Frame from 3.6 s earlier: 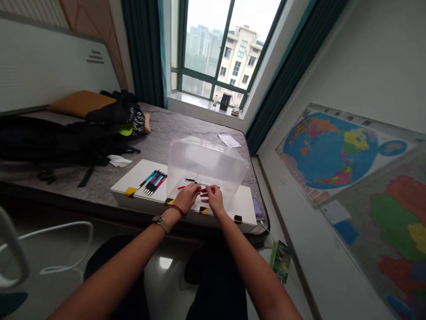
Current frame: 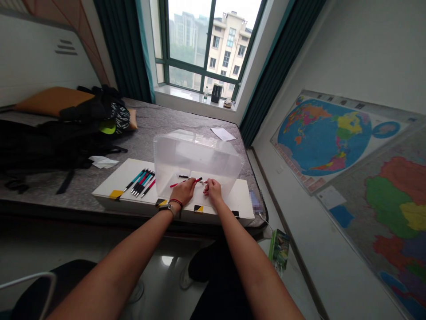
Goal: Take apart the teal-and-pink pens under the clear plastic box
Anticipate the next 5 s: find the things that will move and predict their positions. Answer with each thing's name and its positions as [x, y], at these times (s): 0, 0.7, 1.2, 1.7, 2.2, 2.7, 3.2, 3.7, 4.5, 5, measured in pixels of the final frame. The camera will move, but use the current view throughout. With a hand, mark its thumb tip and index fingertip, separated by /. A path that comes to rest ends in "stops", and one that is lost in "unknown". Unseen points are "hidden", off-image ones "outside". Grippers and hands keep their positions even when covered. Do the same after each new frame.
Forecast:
right hand: [208, 178]/[206, 183] [210, 177]/[209, 183] [200, 184]/[200, 187] [203, 180]/[201, 188] [208, 178]/[207, 187] [206, 178]/[205, 188] [203, 180]/[204, 190] [204, 180]/[204, 189] stops

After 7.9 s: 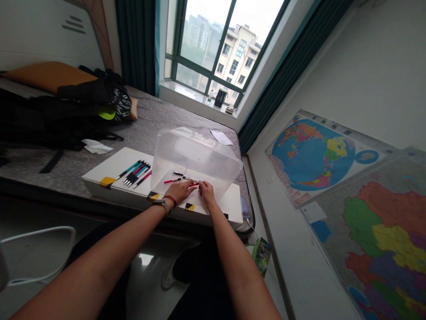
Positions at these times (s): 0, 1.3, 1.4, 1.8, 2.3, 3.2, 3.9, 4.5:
right hand: [200, 181]/[200, 188] [201, 180]/[201, 187] [200, 181]/[200, 187] [201, 181]/[200, 187] [200, 181]/[200, 188] [201, 182]/[201, 188] [200, 182]/[200, 187] [203, 180]/[203, 179]

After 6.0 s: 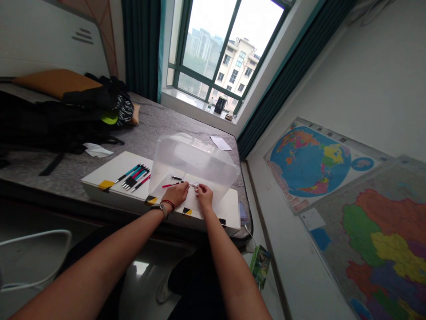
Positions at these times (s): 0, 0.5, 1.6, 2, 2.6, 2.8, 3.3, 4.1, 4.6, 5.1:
left hand: [190, 187]/[188, 189] [190, 187]/[188, 189] [190, 187]/[188, 184] [190, 188]/[188, 185] [188, 187]/[189, 182] [189, 187]/[189, 185] [188, 188]/[190, 185] [184, 186]/[188, 177] [187, 187]/[189, 182] [186, 187]/[187, 184]

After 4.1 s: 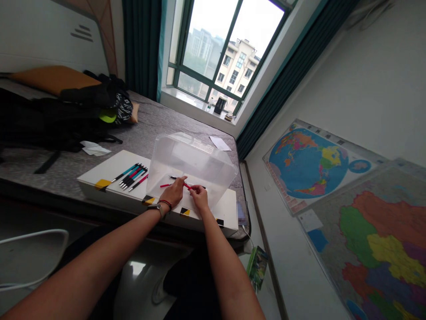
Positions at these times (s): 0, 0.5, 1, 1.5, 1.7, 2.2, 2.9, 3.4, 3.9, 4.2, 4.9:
pink pen with black grip: [188, 187] [189, 187] [187, 190] [191, 188] [192, 188] [197, 186] [195, 185] [192, 184] stops
left hand: [182, 186]/[186, 178] [185, 187]/[187, 182] [184, 187]/[185, 184] [185, 188]/[187, 182] [186, 188]/[187, 182] [187, 188]/[186, 182] [188, 190]/[186, 192] [184, 191]/[183, 193] [165, 210]/[168, 205] stops
right hand: [190, 189]/[191, 188] [191, 190]/[191, 186] [197, 189]/[196, 186] [197, 189]/[193, 186] [194, 190]/[193, 185] [196, 186]/[198, 185] [198, 185]/[203, 180] [194, 185]/[193, 187] stops

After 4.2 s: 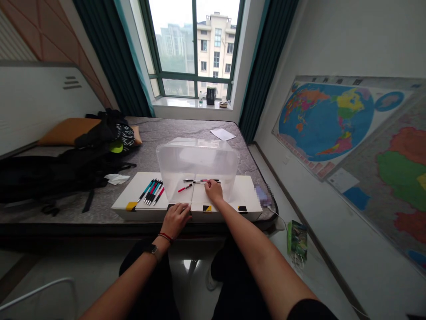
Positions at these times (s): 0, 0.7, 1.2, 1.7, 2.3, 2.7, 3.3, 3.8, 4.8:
pink pen with black grip: [159, 196] [159, 196] [159, 196] [159, 193] [187, 191] [204, 185] stops
left hand: [189, 215]/[192, 207] [189, 213]/[190, 206] [164, 193]/[161, 194] [160, 195]/[157, 197] [186, 200]/[183, 199] [202, 188]/[202, 184] stops
right hand: [207, 183]/[206, 184] [207, 184]/[206, 185] [208, 184]/[206, 185] [208, 184]/[206, 185] [213, 176]/[210, 189] stops

